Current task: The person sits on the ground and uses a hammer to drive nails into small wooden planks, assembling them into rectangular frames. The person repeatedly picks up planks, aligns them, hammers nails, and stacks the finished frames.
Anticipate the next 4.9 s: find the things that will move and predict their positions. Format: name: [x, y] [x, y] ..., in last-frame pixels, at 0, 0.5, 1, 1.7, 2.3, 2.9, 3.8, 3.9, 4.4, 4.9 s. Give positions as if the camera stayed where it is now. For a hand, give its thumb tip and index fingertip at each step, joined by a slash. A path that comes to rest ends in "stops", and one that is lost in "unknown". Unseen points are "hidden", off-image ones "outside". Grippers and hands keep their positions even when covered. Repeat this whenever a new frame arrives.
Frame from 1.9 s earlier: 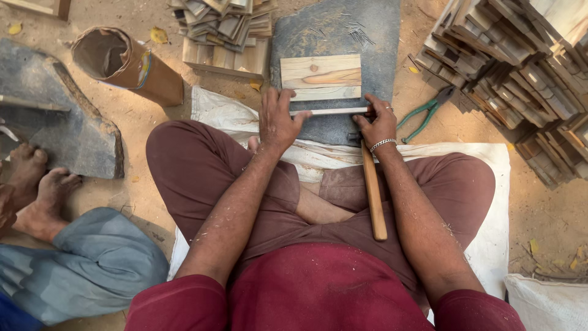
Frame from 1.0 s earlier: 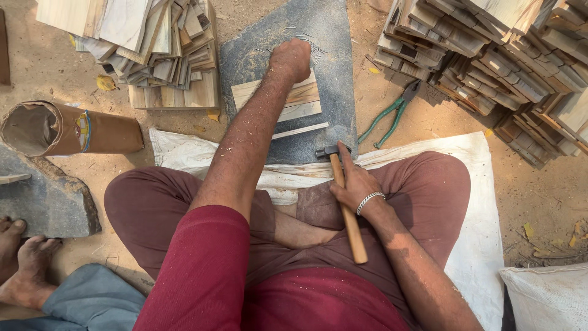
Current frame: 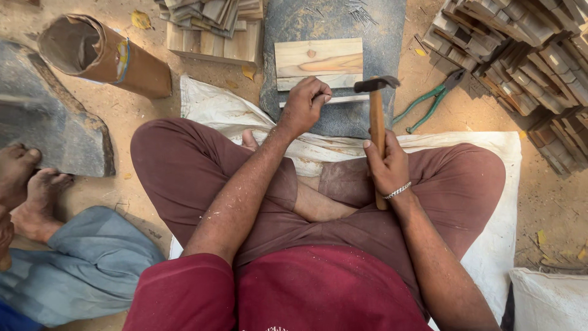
claw hammer with wooden handle: [378, 129] [376, 125] [373, 126] [374, 127] [358, 122] [363, 114] [362, 89] [359, 96] [366, 96] [386, 78]
left hand: [325, 96]/[325, 96] [325, 94]/[325, 97] [328, 97]/[328, 98] [325, 100]/[324, 101] [321, 101]/[322, 81] [323, 117]/[322, 104] [302, 98]/[289, 80] [304, 101]/[291, 83] [304, 107]/[293, 91] [320, 120]/[318, 102]
right hand: [367, 141]/[371, 131] [365, 137]/[367, 137] [361, 142]/[368, 139] [356, 144]/[366, 144] [353, 141]/[364, 138] [354, 130]/[366, 108] [349, 107]/[361, 97] [347, 108]/[360, 101] [352, 114]/[366, 100] [374, 96]/[378, 90]

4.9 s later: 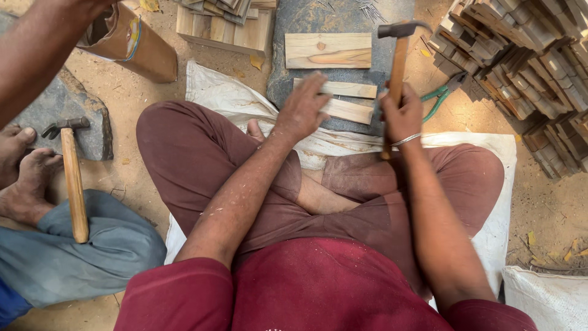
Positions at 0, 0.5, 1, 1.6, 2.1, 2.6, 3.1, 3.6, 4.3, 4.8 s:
claw hammer with wooden handle: [397, 78] [416, 50] [404, 129] [432, 110] [390, 100] [440, 120] [379, 127] [378, 127] stops
narrow pale wooden plank: [336, 109] [339, 112] [348, 107] [348, 71] [343, 72] [346, 92] [349, 92] [349, 93] [343, 96] [343, 96]
thin pale wooden strip: [337, 88] [334, 91] [345, 98] [349, 78] [342, 79] [348, 97] [352, 100] [352, 99] [342, 99] [342, 99]
left hand: [327, 116]/[327, 97] [326, 114]/[329, 105] [330, 112]/[328, 93] [314, 87]/[321, 75] [318, 82]/[322, 74] [319, 96]/[325, 91] [323, 99]/[326, 97] [334, 100]/[330, 92] [358, 13]/[361, 14] [356, 9]/[361, 4]
right hand: [384, 96]/[388, 89] [404, 73]/[409, 65] [390, 136]/[392, 131] [396, 123]/[397, 114] [377, 122]/[389, 124] [413, 139]/[415, 134] [372, 147]/[386, 148] [372, 149]/[384, 150] [371, 150]/[382, 151] [367, 150]/[379, 150]

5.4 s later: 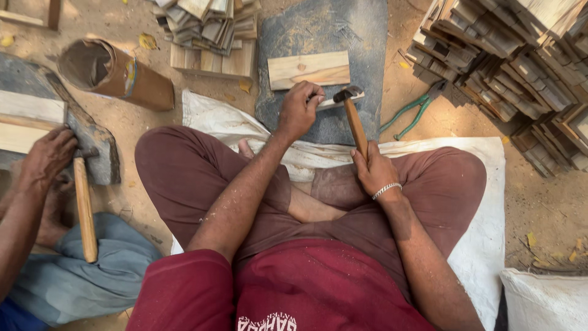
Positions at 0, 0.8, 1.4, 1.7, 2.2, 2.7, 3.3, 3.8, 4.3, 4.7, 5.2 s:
claw hammer with wooden handle: [357, 131] [357, 125] [375, 124] [377, 129] [369, 119] [395, 135] [364, 121] [344, 112] [367, 106] [357, 91] [359, 95]
narrow pale wooden plank: [326, 103] [325, 99] [324, 98] [326, 97] [322, 98] [326, 95] [321, 112] [319, 116] [323, 118] [316, 128] [316, 130]
thin pale wooden strip: [326, 106] [325, 102] [326, 100] [328, 100] [322, 101] [327, 100] [322, 98] [319, 102] [325, 105] [317, 114] [316, 117]
wide wooden plank with knot and orange streak: [309, 70] [309, 70] [309, 70] [309, 70] [309, 70] [309, 70] [309, 70] [309, 70] [314, 77] [314, 88] [318, 90]
left hand: [321, 96]/[318, 94] [322, 96]/[321, 98] [323, 98]/[321, 99] [321, 97]/[319, 98] [312, 102]/[312, 97] [309, 105]/[311, 103] [310, 114]/[306, 90] [315, 123]/[310, 104] [315, 102]/[318, 82] [296, 109]/[286, 91] [295, 110]/[280, 92]
right hand: [353, 151]/[367, 154] [353, 146]/[366, 149] [361, 144]/[369, 142] [363, 145]/[370, 140] [366, 143]/[377, 141] [369, 141]/[373, 138] [357, 138]/[368, 140] [339, 129]/[350, 134] [351, 125]/[360, 124] [344, 114]/[357, 108] [345, 116]/[359, 110]

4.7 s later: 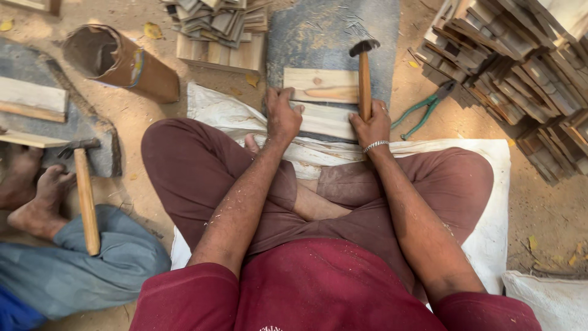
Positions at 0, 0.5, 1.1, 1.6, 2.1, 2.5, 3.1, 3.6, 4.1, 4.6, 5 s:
claw hammer with wooden handle: [365, 90] [367, 94] [365, 95] [367, 96] [409, 31] [385, 63] [393, 118] [407, 86] [439, 76] [455, 141] [401, 100]
narrow pale wooden plank: [322, 127] [322, 129] [321, 128] [324, 130] [326, 129] [328, 129] [336, 127] [342, 75] [342, 71] [346, 71] [340, 71]
thin pale wooden strip: [323, 112] [323, 115] [323, 115] [327, 116] [329, 115] [330, 115] [336, 114] [342, 80] [343, 78] [345, 77] [341, 78]
wide wooden plank with knot and orange streak: [322, 85] [325, 88] [324, 87] [326, 88] [324, 87] [325, 87] [334, 94] [339, 86] stops
left hand: [302, 107]/[293, 89] [302, 108]/[286, 89] [299, 109]/[289, 95] [312, 116]/[306, 95] [322, 136]/[321, 106] [319, 127]/[325, 106] [298, 125]/[311, 97] [298, 81]/[305, 77] [298, 77]/[306, 73] stops
right hand: [350, 113]/[364, 107] [352, 115]/[367, 110] [351, 116]/[366, 110] [354, 116]/[367, 108] [391, 42]/[400, 33] [383, 69]/[392, 54] [376, 126]/[378, 127] [398, 108]/[417, 87] [446, 129]/[423, 133] [422, 133]/[422, 113] [383, 125]/[393, 131]

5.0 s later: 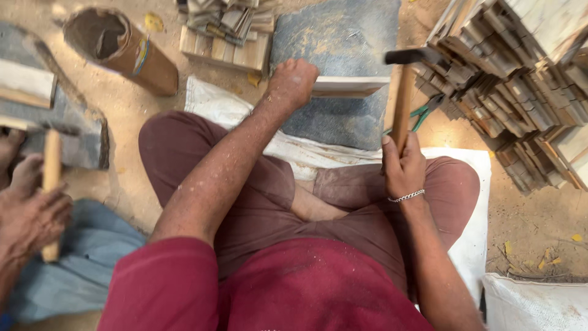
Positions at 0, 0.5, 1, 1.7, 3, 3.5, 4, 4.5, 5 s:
claw hammer with wooden handle: [401, 112] [418, 142] [456, 142] [437, 138] [310, 120] [317, 118] [360, 124] [423, 116] [479, 143]
narrow pale wooden plank: [342, 81] [359, 82] [374, 87] [330, 83] [251, 89] [247, 94] [276, 63] [306, 85] [310, 86]
thin pale wooden strip: [342, 87] [366, 89] [380, 96] [332, 91] [269, 94] [268, 96] [287, 74] [310, 89] [313, 90]
wide wooden plank with knot and orange streak: [339, 94] [365, 99] [380, 106] [334, 104] [260, 101] [260, 105] [272, 95] [306, 97] [309, 96]
left hand: [304, 85]/[311, 80] [366, 87]/[363, 80] [373, 96]/[371, 84] [327, 91]/[325, 79] [266, 93]/[258, 88] [264, 93]/[260, 88] [264, 81]/[259, 76] [275, 102]/[277, 96] [269, 97]/[275, 93]
right hand: [384, 135]/[392, 141] [401, 165]/[399, 167] [429, 163]/[426, 161] [422, 164]/[425, 161] [313, 144]/[318, 125] [316, 144]/[323, 123] [344, 155]/[348, 142] [391, 147]/[397, 131] [396, 150]/[404, 149]

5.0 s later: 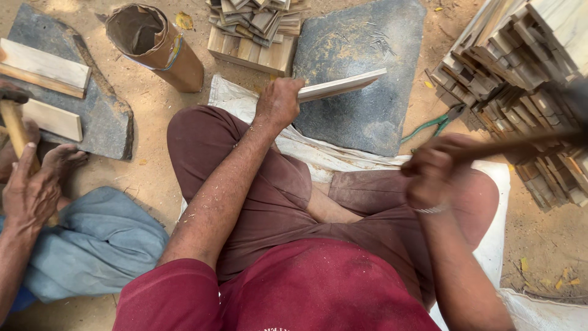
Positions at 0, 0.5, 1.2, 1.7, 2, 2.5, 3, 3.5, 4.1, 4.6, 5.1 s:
claw hammer with wooden handle: [505, 147] [367, 172] [361, 173] stops
narrow pale wooden plank: [336, 84] [345, 80] [390, 149] [572, 142] outside outside outside stops
thin pale wooden strip: [336, 89] [341, 91] [365, 149] [509, 125] hidden hidden hidden hidden hidden hidden hidden
wide wooden plank with knot and orange streak: [334, 94] [344, 103] [377, 156] [548, 117] outside outside outside stops
set of whitish planks with orange knot: outside outside outside outside outside outside outside outside outside [339, 66] [349, 79]
left hand: [293, 93]/[298, 90] [303, 104]/[303, 91] [323, 134]/[329, 127] [325, 127]/[324, 116] [322, 139]/[318, 128] [244, 130]/[239, 123] [245, 127]/[238, 116] [259, 80]/[228, 31] outside [332, 104]/[309, 60] [329, 111]/[315, 76]
right hand: [422, 149]/[430, 149] [357, 181]/[360, 186] [423, 177]/[436, 140] [512, 148]/[519, 130] [554, 34]/[567, 18] [527, 44]/[543, 15] [384, 159]/[397, 140] [371, 117]/[382, 94] outside [370, 98]/[386, 67] [364, 112]/[383, 87]

